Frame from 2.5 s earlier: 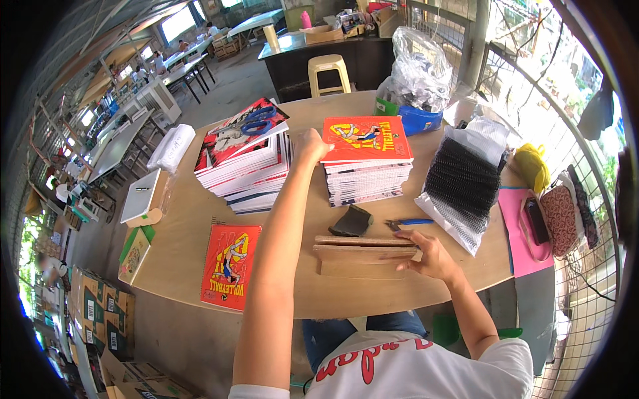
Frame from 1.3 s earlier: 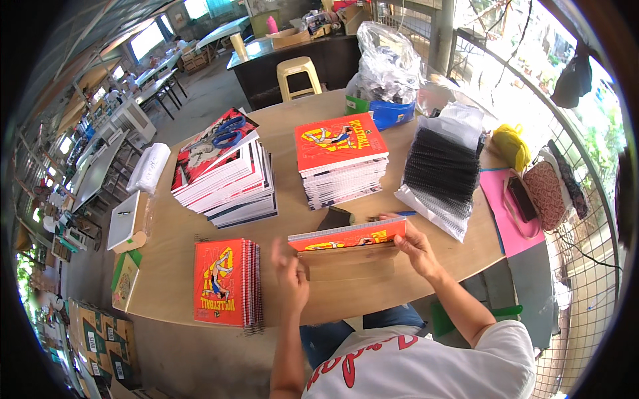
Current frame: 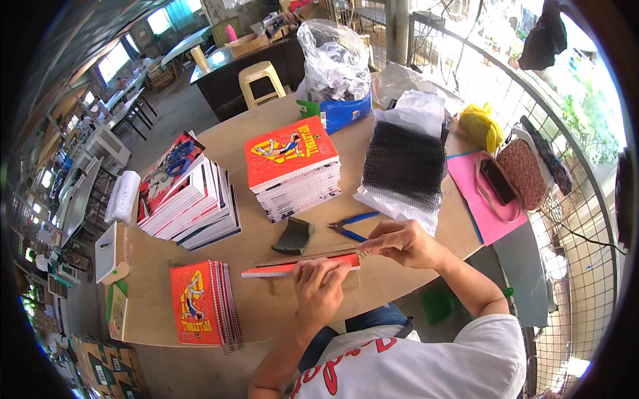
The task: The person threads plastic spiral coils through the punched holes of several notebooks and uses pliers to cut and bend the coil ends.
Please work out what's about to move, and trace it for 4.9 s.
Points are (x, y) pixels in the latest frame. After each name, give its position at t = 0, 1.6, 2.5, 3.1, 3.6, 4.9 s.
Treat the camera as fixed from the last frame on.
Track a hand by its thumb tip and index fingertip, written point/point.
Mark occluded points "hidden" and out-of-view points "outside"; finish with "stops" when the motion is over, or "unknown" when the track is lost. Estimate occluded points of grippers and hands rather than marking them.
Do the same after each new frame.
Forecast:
orange volleyball notebook: (298, 268) (292, 268) (293, 265) (296, 264) (301, 264) (311, 263)
black spiral coil: (384, 249) (375, 256) (388, 249) (388, 259) (367, 254) (335, 258)
dark green rubber pad: (293, 236) (293, 236) (363, 233) (357, 235) (338, 246) (294, 251)
left hand: (341, 269)/(348, 268) (363, 269)/(359, 263) (346, 262)/(329, 252) (347, 264)/(327, 241) (349, 264)/(316, 233) (310, 265)/(268, 242)
right hand: (374, 254)/(359, 245) (346, 230)/(340, 201) (361, 234)/(355, 231) (370, 232)/(347, 234) (352, 248)/(340, 243) (308, 249)/(304, 244)

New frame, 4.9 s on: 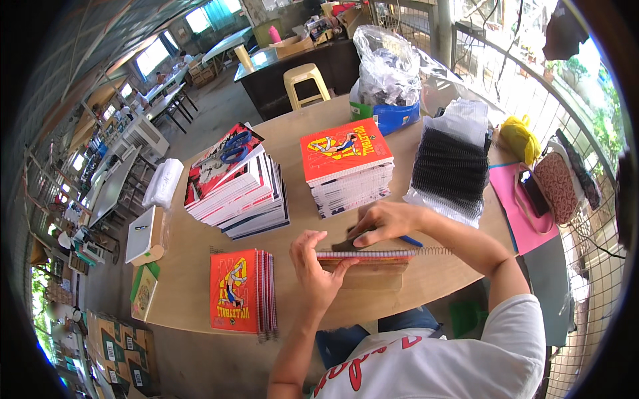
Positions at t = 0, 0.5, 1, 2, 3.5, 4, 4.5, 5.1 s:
orange volleyball notebook: (361, 257) (359, 257) (364, 257) (372, 256) (334, 257) (393, 253) (391, 255) (381, 257)
black spiral coil: (384, 253) (373, 251) (374, 250) (385, 253) (328, 252) (395, 246) (393, 249) (389, 252)
dark green rubber pad: (348, 243) (338, 237) (373, 204) (359, 236) hidden hidden hidden (349, 237)
blue-handled pliers: (408, 240) (408, 240) (408, 240) (408, 240) (408, 240) (408, 240) (408, 240) (400, 229)
left hand: (360, 259)/(322, 233) (346, 258)/(307, 234) (321, 257)/(309, 251) (331, 256)/(320, 250) (324, 258)/(317, 249) (324, 256)/(317, 247) (323, 257)/(318, 251) (328, 259)/(330, 250)
right hand: (362, 243)/(355, 240) (347, 240)/(350, 231) (369, 199)/(356, 232) (360, 225)/(358, 234) (338, 255)/(342, 252) (336, 267)/(334, 247) (333, 263)/(329, 248) (413, 246)/(400, 223)

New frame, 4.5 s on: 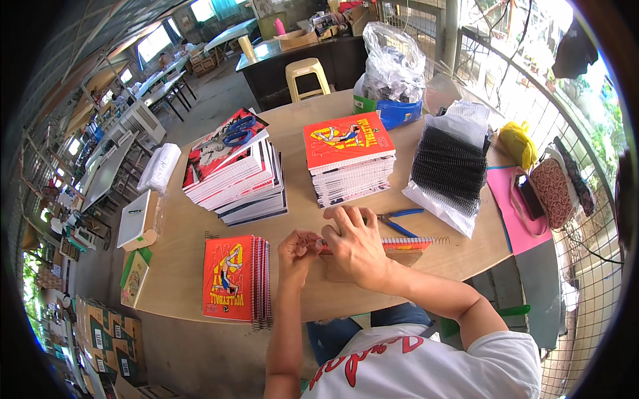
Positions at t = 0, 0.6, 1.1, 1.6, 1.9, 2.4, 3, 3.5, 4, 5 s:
orange volleyball notebook: (389, 246) (379, 247) (379, 246) (377, 247) (379, 249) (375, 232) (231, 274) stops
orange volleyball notebook: (347, 139) (347, 139) (347, 139) (347, 139) (347, 139) (347, 139) (347, 139) (347, 139) (332, 128) (334, 229)
black spiral coil: (391, 240) (387, 243) (384, 241) (382, 242) (389, 244) (317, 264) (254, 278) stops
blue-handled pliers: (396, 219) (397, 221) (413, 174) (323, 199) (330, 234) (429, 149) (400, 218) stops
slotted wooden stand: (369, 266) (369, 266) (369, 266) (369, 266) (369, 266) (369, 266) (369, 266) (363, 245) (358, 252) (358, 252)
left hand: (322, 244)/(316, 238) (327, 246)/(329, 238) (336, 246)/(333, 238) (337, 246)/(325, 246) (338, 246)/(325, 247) (340, 235)/(359, 206) (204, 270)/(200, 263) (280, 205)/(275, 188) (296, 140)/(288, 141) (302, 250)/(284, 230)
right hand: (332, 250)/(329, 235) (409, 240)/(397, 216) (418, 186)/(414, 166) (344, 220)/(333, 216) (359, 241)/(351, 230) (431, 159)/(430, 135) (406, 226)/(408, 208) (394, 243)/(402, 221) (410, 213)/(432, 175) (378, 224)/(376, 213)

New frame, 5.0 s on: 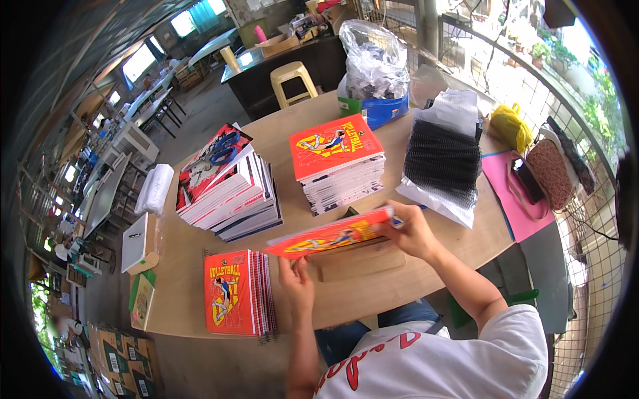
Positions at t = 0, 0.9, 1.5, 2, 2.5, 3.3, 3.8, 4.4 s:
orange volleyball notebook: (329, 236) (345, 239) (348, 238) (350, 248) (348, 241) (344, 243) (347, 244) (339, 238)
black spiral coil: hidden hidden (424, 215) (409, 243) (406, 240) (412, 233) (406, 240) (401, 241)
left hand: (302, 260)/(281, 241) (409, 228)/(384, 219) (388, 233)/(389, 225) (388, 256)/(396, 252) (394, 242)/(395, 238) (392, 238)/(390, 233) (395, 242)/(393, 238) (409, 241)/(402, 230)
right hand: (373, 228)/(371, 216) (429, 189)/(434, 186) (421, 220)/(410, 209) (413, 247)/(408, 241) (411, 252)/(411, 241) (408, 242)/(408, 231) (407, 244)/(409, 234) (416, 242)/(413, 232)

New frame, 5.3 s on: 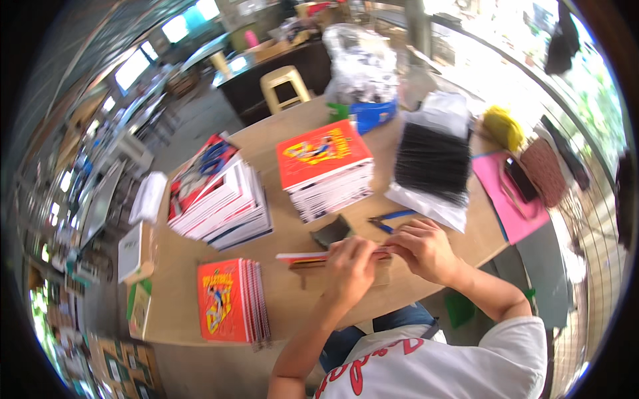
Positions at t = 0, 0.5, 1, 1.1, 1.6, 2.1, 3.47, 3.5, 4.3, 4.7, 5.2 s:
orange volleyball notebook: (324, 257) (330, 256) (328, 255) (329, 252) (334, 260) (338, 257) (345, 257) (345, 257) (348, 258) stops
black spiral coil: (384, 249) (423, 243) (416, 243) (420, 244) (423, 253) (420, 250) (423, 253) (423, 254) (396, 254) (392, 257) (381, 251)
dark green rubber pad: (330, 231) (330, 231) (330, 231) (330, 231) (354, 220) (393, 231) (400, 238) (392, 243) (370, 240) (360, 241) (347, 242)
left hand: (377, 255)/(377, 251) (374, 254)/(374, 249) (379, 251)/(370, 245) (391, 255)/(377, 245) (383, 267)/(371, 258) (385, 263)/(365, 254) (369, 258)/(363, 250) (369, 258)/(363, 250) (333, 253)/(325, 249) (333, 256)/(324, 250) (327, 256)/(318, 249)
right hand: (391, 253)/(392, 243) (386, 260)/(392, 247) (392, 251)/(390, 233) (378, 222)/(372, 202) (361, 238)/(353, 214) (395, 227)/(383, 227) (404, 242)/(389, 240) (402, 248)/(389, 244) (389, 221)/(373, 243) (370, 241)/(363, 247) (356, 251)/(359, 244)

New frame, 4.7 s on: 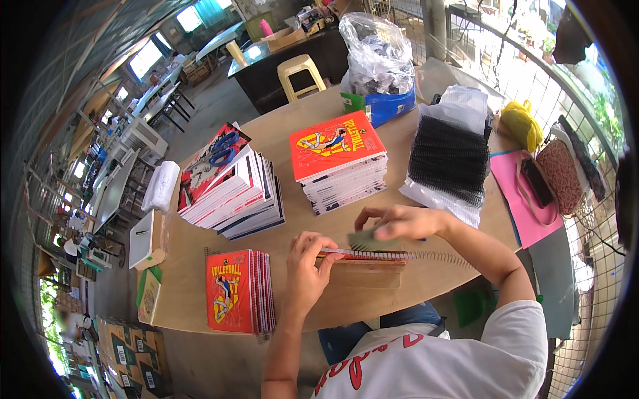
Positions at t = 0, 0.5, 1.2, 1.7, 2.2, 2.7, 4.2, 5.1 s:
black spiral coil: (399, 255) (389, 248) (382, 247) (375, 250) (375, 249) (375, 250) (371, 246) (352, 246)
dark green rubber pad: (367, 238) (355, 238) (345, 237) (341, 232) (338, 230) (332, 238) (340, 236) (340, 236)
blue-handled pliers: (419, 238) (419, 238) (419, 238) (419, 238) (419, 238) hidden (336, 215) (391, 220)
left hand: (340, 252)/(331, 246) (334, 252)/(325, 245) (325, 255)/(314, 247) (313, 252)/(306, 246) (318, 251)/(305, 237) (318, 253)/(301, 233) (321, 248)/(309, 233) (286, 242)/(293, 232)
right hand: (377, 238)/(371, 243) (363, 247)/(368, 239) (355, 248)/(354, 234) (344, 229)/(354, 237) (339, 232)/(343, 239) (335, 239)/(335, 235) (356, 222)/(336, 202) (393, 228)/(391, 215)

